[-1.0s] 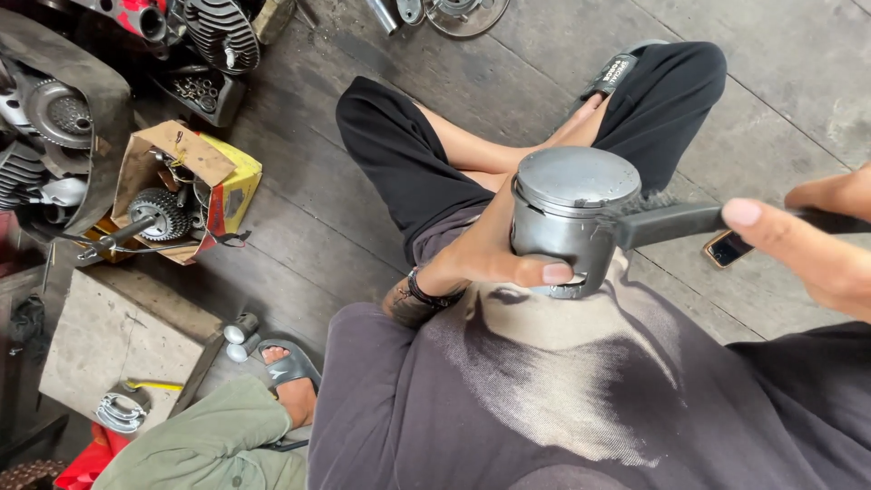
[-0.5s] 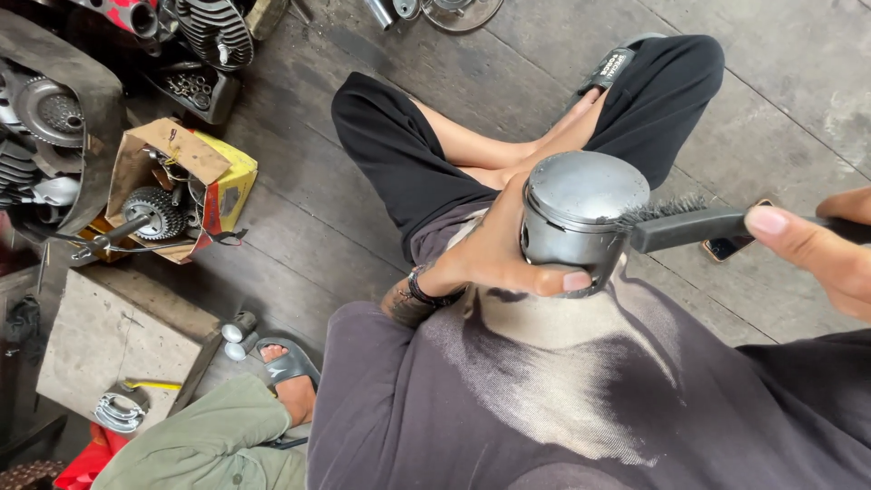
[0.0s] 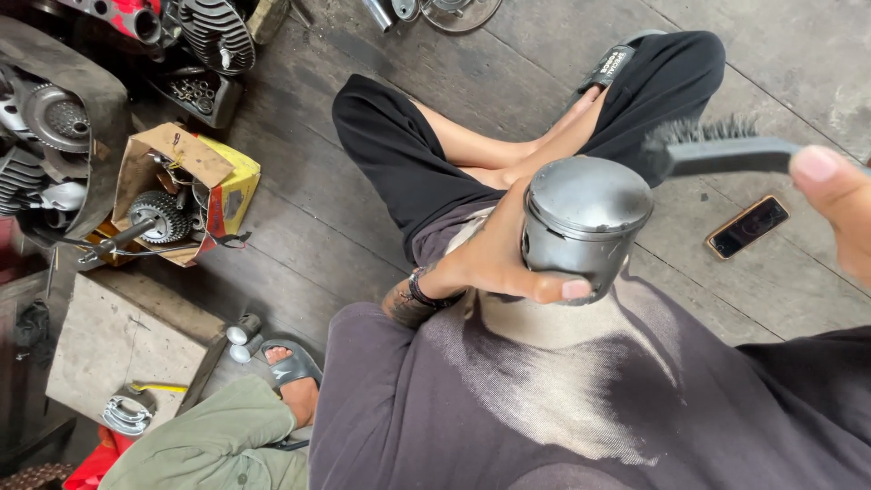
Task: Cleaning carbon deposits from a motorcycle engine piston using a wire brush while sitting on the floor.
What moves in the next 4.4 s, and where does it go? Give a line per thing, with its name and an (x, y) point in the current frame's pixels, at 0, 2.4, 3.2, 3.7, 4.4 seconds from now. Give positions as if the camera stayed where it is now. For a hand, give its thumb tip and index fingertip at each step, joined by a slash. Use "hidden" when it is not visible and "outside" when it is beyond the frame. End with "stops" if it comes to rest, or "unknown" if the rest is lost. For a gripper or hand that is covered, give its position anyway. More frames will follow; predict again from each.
silver engine piston: (584, 226) (571, 211) (574, 190) (567, 199) (548, 193)
black-handled wire brush: (762, 155) (695, 217) (692, 208) (755, 194) (682, 206)
left hand: (571, 287)/(609, 158) (571, 280)/(607, 108) (594, 252)/(593, 158) (581, 262)/(587, 166) (572, 256)/(577, 160)
right hand: (815, 189)/(829, 175) (750, 224)/(731, 224) (735, 244)/(699, 208) (791, 188)/(777, 228) (700, 204)/(707, 188)

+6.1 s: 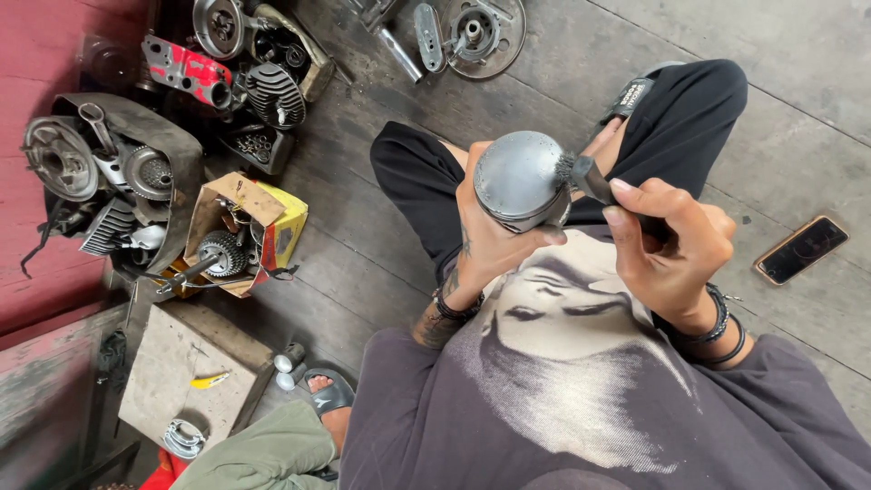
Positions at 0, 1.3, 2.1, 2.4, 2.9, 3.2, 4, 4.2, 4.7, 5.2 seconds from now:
black-handled wire brush: (608, 195) (597, 178) (600, 201) (611, 177) (630, 161) (629, 159) (628, 171) (627, 135) (611, 178) (614, 170)
left hand: (571, 240)/(521, 150) (544, 232)/(510, 147) (561, 240)/(504, 141) (563, 239)/(508, 138) (573, 239)/(517, 133) (573, 235)/(516, 132) (575, 237)/(519, 136) (561, 238)/(522, 146) (460, 190)/(499, 137) (437, 189)/(500, 143)
right hand: (611, 203)/(620, 196) (602, 194)/(606, 186) (605, 207)/(610, 198) (614, 184)/(620, 175) (626, 178)/(635, 172) (629, 175)/(636, 169) (624, 182)/(632, 175) (627, 151)/(635, 144) (608, 185)/(613, 179) (602, 172)/(606, 179)

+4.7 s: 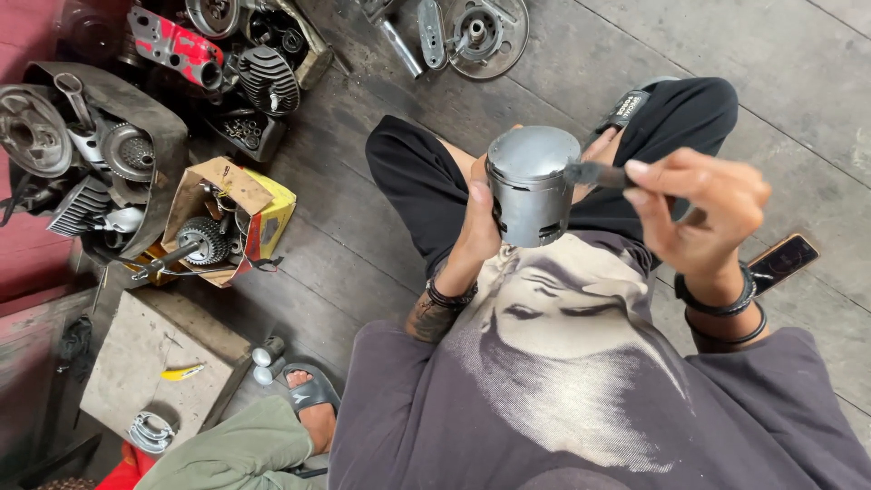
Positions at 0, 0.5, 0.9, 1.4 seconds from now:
black-handled wire brush: (629, 178) (635, 170) (711, 124) (710, 143)
left hand: (475, 181)/(514, 131) (452, 178)/(515, 136) (496, 209)/(536, 137) (567, 172)/(537, 125)
right hand: (625, 185)/(631, 179) (621, 171)/(626, 179) (705, 129)/(723, 116) (705, 151)/(721, 134)

